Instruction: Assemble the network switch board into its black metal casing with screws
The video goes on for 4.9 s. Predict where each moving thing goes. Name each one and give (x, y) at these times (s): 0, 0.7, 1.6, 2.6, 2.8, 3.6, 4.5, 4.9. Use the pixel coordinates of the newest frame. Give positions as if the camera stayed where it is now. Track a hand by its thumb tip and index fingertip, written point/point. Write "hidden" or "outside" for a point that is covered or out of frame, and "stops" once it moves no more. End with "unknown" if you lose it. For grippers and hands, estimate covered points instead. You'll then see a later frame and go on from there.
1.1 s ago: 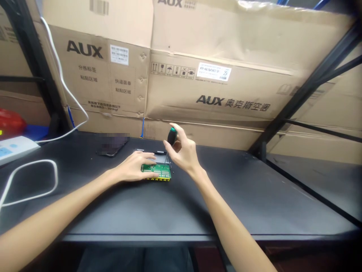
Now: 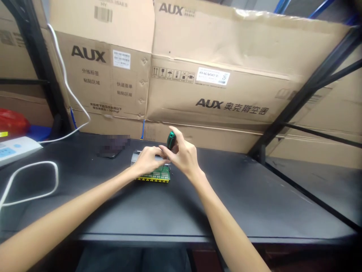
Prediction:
right hand: (162, 146)/(170, 127) (164, 150)/(166, 127) (165, 150)/(167, 131) (162, 153)/(165, 135) (162, 151)/(164, 135) (162, 149)/(164, 137) (162, 148)/(166, 134) (162, 148)/(166, 133)

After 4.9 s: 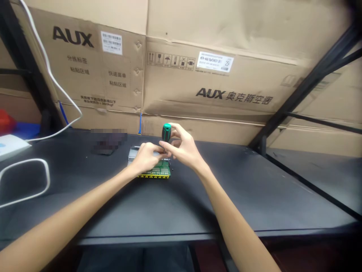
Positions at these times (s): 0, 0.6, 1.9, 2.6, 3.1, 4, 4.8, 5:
green and black screwdriver: (166, 136) (168, 136) (169, 137) (170, 137) (171, 138) (172, 137) (177, 138) (179, 138)
left hand: (168, 154)/(170, 155) (167, 155)/(170, 156) (164, 155)/(170, 158) (166, 154)/(169, 157) (166, 155)/(170, 158) (166, 157)/(169, 159) (168, 164)/(168, 162) (168, 164)/(168, 163)
right hand: (161, 143)/(164, 127) (161, 143)/(163, 127) (163, 141)/(162, 125) (167, 144)/(164, 122) (166, 146)/(166, 124) (163, 143)/(167, 124) (174, 143)/(171, 126) (175, 141)/(173, 125)

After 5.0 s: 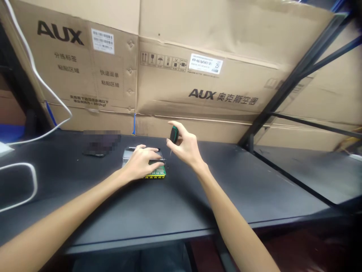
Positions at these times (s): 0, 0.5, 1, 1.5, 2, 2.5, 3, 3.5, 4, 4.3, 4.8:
green and black screwdriver: (174, 138) (182, 132) (183, 131) (183, 130) (152, 127) (135, 133) (135, 133) (146, 130) stops
green circuit board with yellow ports: (154, 172) (155, 171) (155, 171) (154, 171) (145, 169) stops
left hand: (163, 164)/(163, 163) (165, 162)/(164, 163) (165, 160)/(162, 162) (164, 158)/(164, 162) (144, 150)/(144, 152) (136, 153)/(137, 154) (137, 154)/(138, 154) (139, 159)/(137, 158) stops
right hand: (170, 141)/(168, 124) (176, 131)/(182, 112) (176, 130)/(184, 111) (176, 129)/(184, 110) (146, 127)/(148, 109) (129, 135)/(127, 115) (130, 136)/(126, 117) (140, 131)/(141, 112) stops

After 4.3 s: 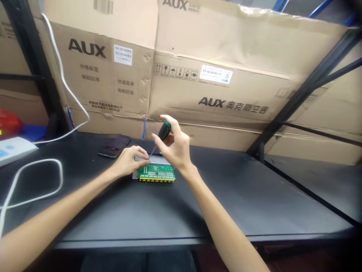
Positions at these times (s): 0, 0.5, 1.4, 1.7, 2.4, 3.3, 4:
green and black screwdriver: (162, 135) (161, 135) (154, 138) (154, 139) (151, 137) stops
right hand: (156, 136)/(159, 118) (155, 136)/(159, 118) (148, 142)/(150, 125) (146, 143)/(148, 125) (150, 146)/(149, 120) (146, 146)/(148, 124) (141, 147)/(143, 130)

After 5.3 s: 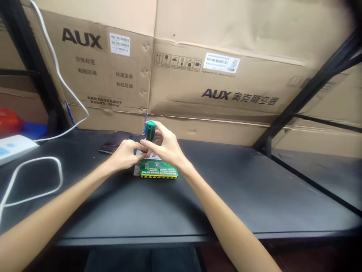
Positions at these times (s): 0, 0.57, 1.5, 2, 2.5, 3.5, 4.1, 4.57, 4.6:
green and black screwdriver: (150, 134) (151, 133) (152, 132) (152, 133) (150, 134) (173, 125) (185, 155) stops
left hand: (149, 154)/(150, 156) (149, 154)/(151, 154) (150, 153)/(151, 153) (149, 152)/(149, 153) (147, 152)/(149, 156) (147, 155)/(150, 155) (144, 158)/(144, 159) (141, 153)/(143, 151) (141, 153)/(143, 151)
right hand: (142, 142)/(144, 126) (143, 140)/(146, 125) (149, 139)/(146, 117) (149, 141)/(148, 118) (149, 143)/(144, 118) (166, 127)/(176, 109) (179, 153)/(182, 148) stops

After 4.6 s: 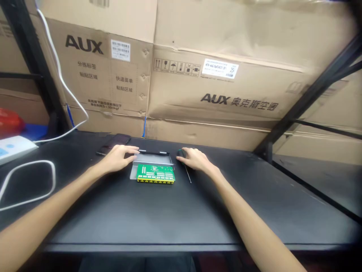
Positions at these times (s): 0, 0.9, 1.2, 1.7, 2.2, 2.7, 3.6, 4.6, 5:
green and black screwdriver: (183, 159) (184, 167) stops
green circuit board with yellow ports: (156, 174) (156, 174) (156, 176) (159, 157) (154, 155) stops
black metal casing base: (152, 172) (152, 172) (152, 172) (156, 153) (152, 151) (151, 153) (151, 153) (151, 162) (151, 163)
left hand: (139, 156)/(141, 154) (141, 160)/(142, 163) (143, 158)/(144, 160) (148, 143)/(149, 143) (141, 144)/(142, 143) (139, 144)/(141, 143) (142, 146)/(144, 146) (140, 168)/(141, 157) (137, 170)/(139, 157)
right hand: (178, 157)/(182, 152) (164, 164)/(166, 163) (164, 171)/(169, 175) (166, 150)/(169, 152) (162, 149)/(163, 147) (162, 151)/(162, 148) (164, 155)/(163, 149) (165, 174)/(169, 162) (164, 174)/(165, 156)

